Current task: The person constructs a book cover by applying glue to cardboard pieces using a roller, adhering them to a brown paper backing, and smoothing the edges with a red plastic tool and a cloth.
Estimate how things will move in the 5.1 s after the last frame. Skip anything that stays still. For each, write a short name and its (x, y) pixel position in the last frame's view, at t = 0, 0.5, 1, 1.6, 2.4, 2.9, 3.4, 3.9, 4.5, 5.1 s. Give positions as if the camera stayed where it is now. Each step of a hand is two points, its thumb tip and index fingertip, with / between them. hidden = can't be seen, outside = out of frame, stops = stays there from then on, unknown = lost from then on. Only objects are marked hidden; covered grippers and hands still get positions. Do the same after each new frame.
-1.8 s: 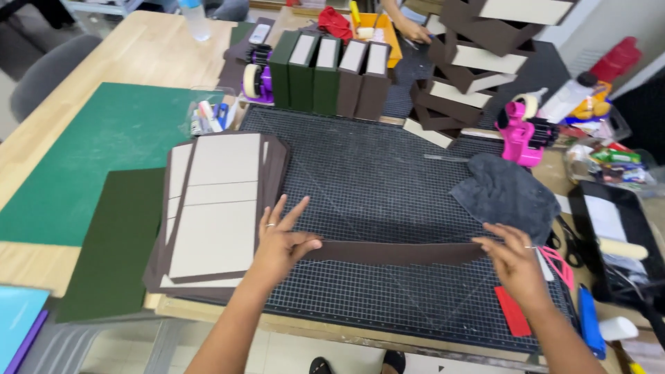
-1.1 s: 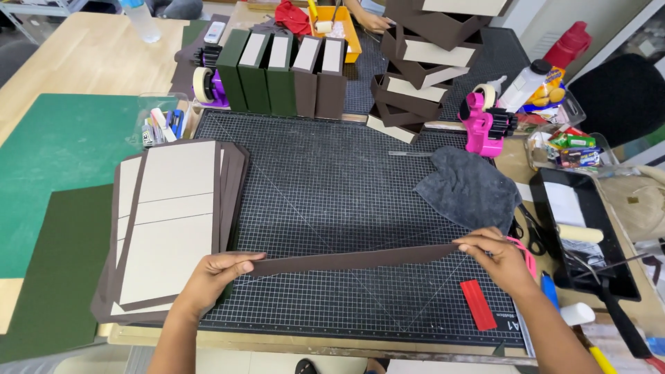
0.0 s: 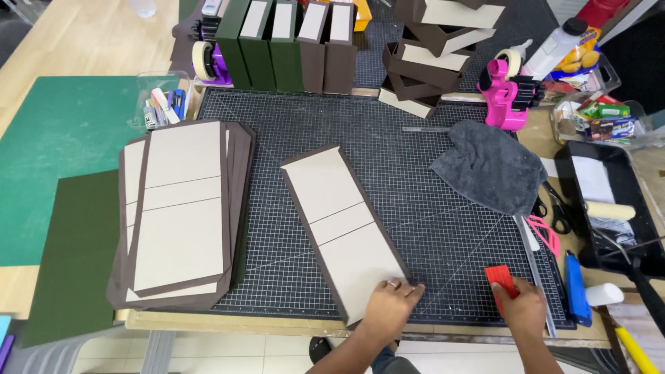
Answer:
brown-edged cardboard book cover: (342, 224) (358, 226) (359, 224) (360, 226) (352, 227) (358, 224) stops
red plastic scraper: (503, 287) (409, 206) (384, 194) (363, 172) (337, 172) (345, 151) (390, 209) (392, 253) (440, 241) (390, 213)
left hand: (403, 299)/(422, 284) (380, 269)/(362, 234) (373, 257)/(357, 237) (372, 254)/(356, 231) (371, 251)/(355, 228) (371, 251)/(356, 228) (374, 253)/(359, 230) (374, 256)/(357, 232) (371, 256)/(355, 230) (375, 250)/(355, 228)
right hand: (494, 285)/(515, 280) (416, 216)/(413, 199) (396, 202)/(393, 196) (375, 180)/(370, 175) (350, 187)/(343, 174) (358, 162)/(353, 155) (401, 229)/(395, 211) (398, 264)/(390, 251) (442, 245)/(436, 232) (393, 217)/(384, 210)

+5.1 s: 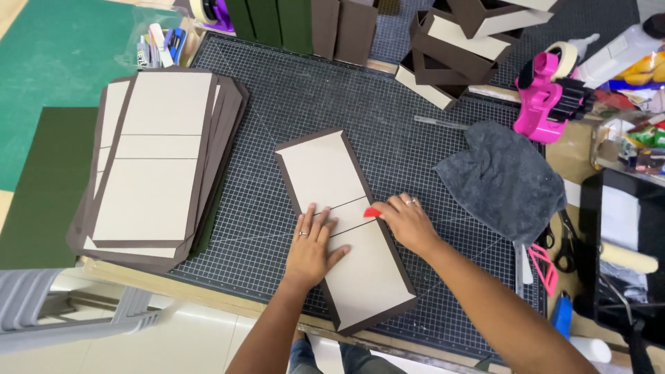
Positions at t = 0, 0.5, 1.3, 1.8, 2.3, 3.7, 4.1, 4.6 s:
red plastic scraper: (375, 213) (383, 233) (369, 193) (366, 192) (373, 213) (364, 195) (337, 122) (354, 183)
left hand: (351, 249)/(336, 220) (349, 231)/(335, 210) stops
right hand: (380, 215)/(372, 206) (392, 235)/(383, 227) (383, 191)/(370, 191) (374, 191)/(365, 187) (380, 213)/(373, 208) (375, 195)/(368, 190) (347, 127)/(341, 119) (368, 183)/(355, 178)

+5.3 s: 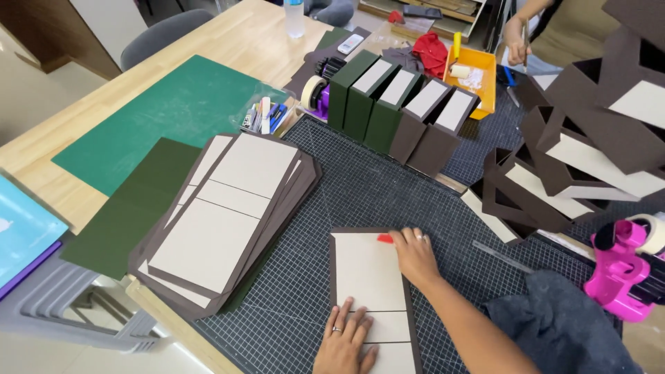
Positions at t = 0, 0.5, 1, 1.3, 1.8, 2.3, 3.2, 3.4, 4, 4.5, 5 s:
brown-edged cardboard book cover: (374, 326) (373, 323) (377, 324) (374, 323) (377, 326) (379, 323) (374, 330) (370, 327) (367, 361) (392, 359) (387, 359)
red plastic scraper: (388, 239) (389, 253) (402, 319) (399, 259) (411, 373) outside outside outside outside outside outside
left hand: (377, 346)/(372, 317) (378, 344)/(372, 314) (380, 344)/(372, 314) (378, 343)/(372, 314) (379, 346)/(372, 317) (379, 345)/(372, 316) (359, 352)/(349, 325) (361, 350)/(348, 325) (381, 329)/(391, 308) outside outside/(437, 358)
right hand: (402, 245)/(389, 236) (413, 258)/(386, 247) (424, 323)/(398, 317) (415, 264)/(403, 254) outside/(413, 366) outside outside/(440, 363) (385, 373)/(419, 345) outside/(455, 370) outside outside

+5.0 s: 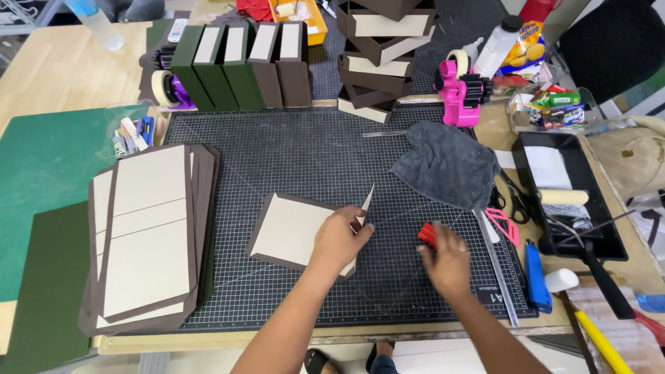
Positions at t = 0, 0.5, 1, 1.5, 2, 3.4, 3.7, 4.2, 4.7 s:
brown-edged cardboard book cover: (332, 239) (331, 235) (330, 232) (328, 233) (336, 239) (333, 244) (318, 248) (332, 288) (335, 246)
red plastic scraper: (431, 236) (433, 235) (371, 171) (359, 193) (361, 200) (396, 169) (432, 223) (443, 230) (443, 230)
left hand: (369, 229)/(364, 216) (363, 213)/(357, 209) (360, 213)/(355, 211) (361, 213)/(355, 209) (357, 252)/(360, 248) (349, 267)/(346, 250) (314, 273)/(317, 263) (229, 302)/(247, 287) (373, 224)/(365, 208)
right hand: (420, 244)/(435, 223) (432, 243)/(436, 229) (382, 180)/(370, 159) (367, 205)/(358, 181) (369, 211)/(364, 184) (404, 178)/(400, 153) (430, 232)/(436, 210) (385, 238)/(381, 232) (370, 264)/(376, 245)

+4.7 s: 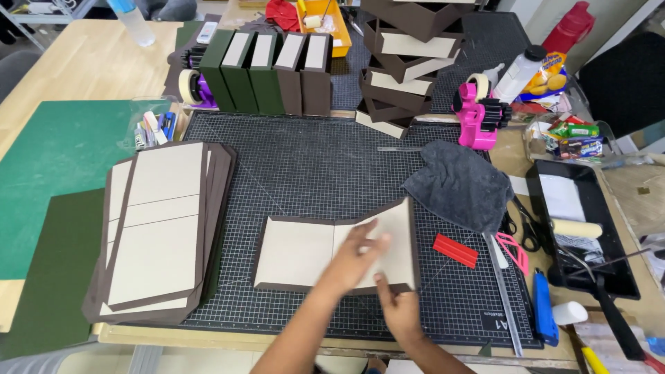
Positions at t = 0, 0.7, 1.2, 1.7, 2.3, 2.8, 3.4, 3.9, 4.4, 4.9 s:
brown-edged cardboard book cover: (345, 256) (336, 258) (331, 259) (333, 262) (332, 261) (330, 267) (331, 264) (330, 264) (350, 257) (382, 263)
red plastic scraper: (455, 250) (449, 253) (383, 230) (373, 225) (360, 245) (357, 246) (318, 306) (385, 191) (481, 251) (481, 251)
left hand: (386, 237)/(378, 221) (367, 243)/(369, 238) (360, 244)/(360, 234) (367, 246)/(367, 239) (368, 270)/(362, 270) (355, 282)/(362, 263) (342, 290)/(341, 273) (345, 284)/(345, 279) (377, 270)/(367, 239) (414, 243)/(420, 213)
right hand: (378, 277)/(384, 258) (443, 263)/(456, 242) (392, 240)/(390, 214) (388, 234)/(381, 206) (374, 256)/(368, 222) (369, 253)/(364, 218) (338, 310)/(327, 278) (398, 197)/(388, 174) (425, 266)/(434, 224) (422, 238)/(414, 222)

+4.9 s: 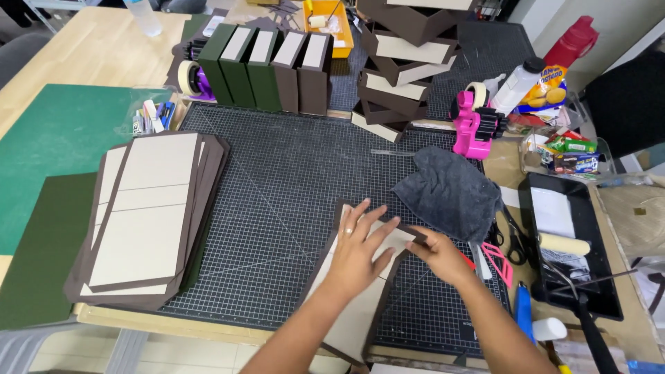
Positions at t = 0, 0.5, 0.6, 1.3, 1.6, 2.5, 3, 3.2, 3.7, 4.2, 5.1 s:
brown-edged cardboard book cover: (361, 266) (363, 276) (363, 277) (365, 276) (365, 276) (366, 277) (367, 276) (365, 277) (364, 277) (358, 275) (350, 278)
left hand: (392, 248)/(399, 218) (396, 235)/(398, 232) (401, 238)/(403, 233) (405, 242)/(404, 240) (405, 241)/(405, 241) (407, 245)/(410, 241) (416, 236)/(407, 237) (413, 234)/(404, 235) (417, 230)/(410, 237) (383, 218)/(396, 199) (325, 243)/(319, 227)
right hand: (404, 244)/(398, 228) (411, 243)/(411, 234) (410, 243)/(410, 235) (412, 247)/(416, 243) (413, 248)/(415, 245) (405, 252)/(404, 252) (404, 248)/(402, 247) (402, 249)/(402, 246) (408, 250)/(404, 250) (398, 243)/(397, 240) (340, 235)/(339, 237)

